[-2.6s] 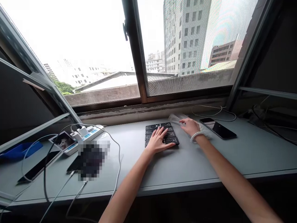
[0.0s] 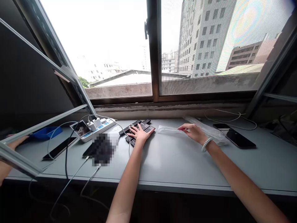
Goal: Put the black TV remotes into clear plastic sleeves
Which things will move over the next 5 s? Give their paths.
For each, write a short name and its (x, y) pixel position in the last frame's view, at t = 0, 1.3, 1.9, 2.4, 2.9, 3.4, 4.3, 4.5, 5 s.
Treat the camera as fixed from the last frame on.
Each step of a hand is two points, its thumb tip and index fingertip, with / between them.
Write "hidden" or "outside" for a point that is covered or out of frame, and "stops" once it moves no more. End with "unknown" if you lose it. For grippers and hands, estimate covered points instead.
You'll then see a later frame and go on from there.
black TV remote: (143, 136) (143, 135) (142, 134) (142, 135) (143, 134) (143, 136) (176, 123) (186, 115) (185, 116)
clear plastic sleeve: (173, 130) (174, 129) (172, 131) (172, 132) (172, 133) (168, 136) (167, 134) (167, 134) (160, 135)
left hand: (154, 128)/(137, 124) (154, 128)/(141, 123) (153, 127)/(141, 123) (153, 127)/(141, 123) (152, 132)/(142, 125) (150, 134)/(145, 130) (181, 136)/(179, 124) (186, 147)/(184, 133) (166, 133)/(169, 132)
right hand: (183, 129)/(178, 131) (183, 130)/(178, 132) (182, 137)/(176, 137) (180, 137)/(177, 136) (181, 138)/(177, 138) (178, 138)/(173, 138) (180, 121)/(178, 118) (188, 116)/(189, 113) (193, 116)/(190, 115)

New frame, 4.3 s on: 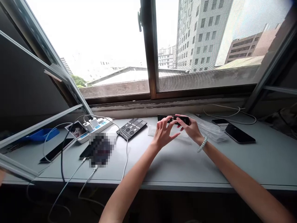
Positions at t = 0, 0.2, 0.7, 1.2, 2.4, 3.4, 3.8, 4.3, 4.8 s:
black TV remote: (174, 120) (184, 112) (183, 113) (181, 113) (176, 113) (188, 120) (185, 120) (177, 126) (167, 130)
clear plastic sleeve: (165, 133) (165, 133) (158, 133) (148, 130) (149, 129) (150, 126) (150, 128) (146, 130) (146, 132)
left hand: (179, 133)/(177, 122) (185, 145)/(182, 131) (164, 131)/(168, 130) (155, 131)/(161, 126) (156, 128)/(161, 131) (161, 124)/(162, 122) (168, 131)/(166, 125) (165, 132)/(163, 129) (165, 131)/(164, 129)
right hand: (178, 119)/(176, 115) (186, 113)/(187, 110) (192, 113)/(189, 111) (183, 117)/(183, 112) (185, 120)/(177, 118) (198, 112)/(199, 109) (193, 114)/(196, 112) (183, 118)/(183, 120) (172, 128)/(171, 127)

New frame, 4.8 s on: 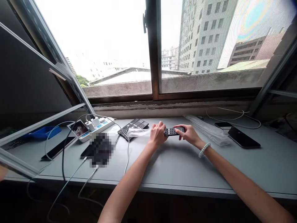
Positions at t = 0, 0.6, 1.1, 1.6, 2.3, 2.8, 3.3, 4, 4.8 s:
black TV remote: (169, 132) (166, 134) (171, 130) (175, 127) (168, 131) (160, 137) stops
clear plastic sleeve: (148, 133) (150, 133) (155, 137) (162, 132) (163, 133) (162, 137) stops
left hand: (167, 133)/(166, 130) (172, 134)/(172, 131) (174, 135)/(174, 126) (172, 133)/(166, 129) (172, 134)/(168, 128) (177, 141)/(174, 133) (177, 140)/(175, 133) (174, 137)/(174, 136) (177, 137)/(174, 127)
right hand: (174, 130)/(173, 129) (171, 133)/(168, 128) (176, 127)/(174, 123) (189, 118)/(181, 118) (182, 123)/(178, 122) (175, 136)/(172, 132) (173, 134)/(173, 131) (181, 124)/(177, 124) (172, 132)/(171, 135)

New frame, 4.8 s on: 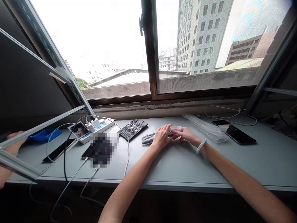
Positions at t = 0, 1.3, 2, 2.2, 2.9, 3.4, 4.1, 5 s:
black TV remote: (158, 138) (171, 126) (168, 127) (168, 127) (168, 124) stops
black TV remote: (137, 130) (137, 130) (137, 130) (137, 130) (137, 130) (137, 130) (137, 130) (148, 123)
clear plastic sleeve: (161, 136) (173, 124) (170, 125) (170, 126) (171, 122) stops
clear plastic sleeve: hidden hidden hidden hidden (197, 122) (195, 112) (167, 137) (166, 138)
left hand: (176, 136)/(173, 126) (171, 133)/(168, 126) (169, 133)/(167, 132) (169, 132)/(166, 131) (165, 130)/(162, 128) (157, 126)/(156, 126) (144, 129)/(139, 126) (154, 123)/(152, 115)
right hand: (171, 131)/(170, 134) (188, 123)/(187, 119) (188, 124)/(186, 123) (189, 124)/(187, 123) (197, 125)/(196, 125) (197, 120)/(194, 117) (176, 136)/(173, 137) unknown

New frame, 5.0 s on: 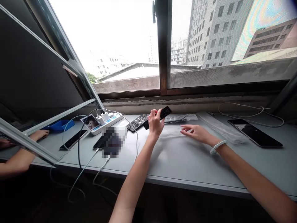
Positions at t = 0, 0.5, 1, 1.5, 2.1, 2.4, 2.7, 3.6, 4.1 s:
black TV remote: (157, 118) (178, 123) (194, 108) (193, 109) (200, 107) (198, 109) (196, 109) (190, 111) (202, 111)
clear plastic sleeve: (175, 134) (174, 134) (175, 131) (157, 125) (157, 127) (158, 126) (157, 126) stops
left hand: (163, 118)/(161, 110) (184, 127)/(186, 118) (182, 138)/(181, 134) (159, 127)/(162, 127) (168, 126)/(169, 126) (167, 125)/(169, 124) (164, 125)/(169, 119) (172, 124)/(170, 124) (171, 123)/(171, 119)

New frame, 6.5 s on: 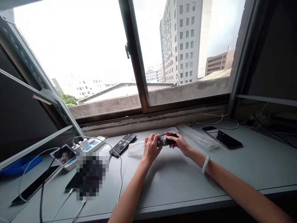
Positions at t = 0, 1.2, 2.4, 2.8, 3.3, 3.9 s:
black TV remote: (164, 140) (161, 139) (157, 145) (151, 148) (153, 153) (164, 144)
clear plastic sleeve: (147, 146) (154, 144) (155, 146) (154, 148) (158, 151) (166, 143)
left hand: (160, 144)/(160, 138) (159, 146)/(157, 141) (163, 146)/(160, 142) (165, 148)/(160, 143) (173, 153)/(167, 146) (165, 149)/(163, 141)
right hand: (167, 137)/(165, 134) (174, 130)/(173, 129) (169, 135)/(168, 135) (167, 145)/(164, 140) (167, 148)/(165, 142) (180, 132)/(176, 132)

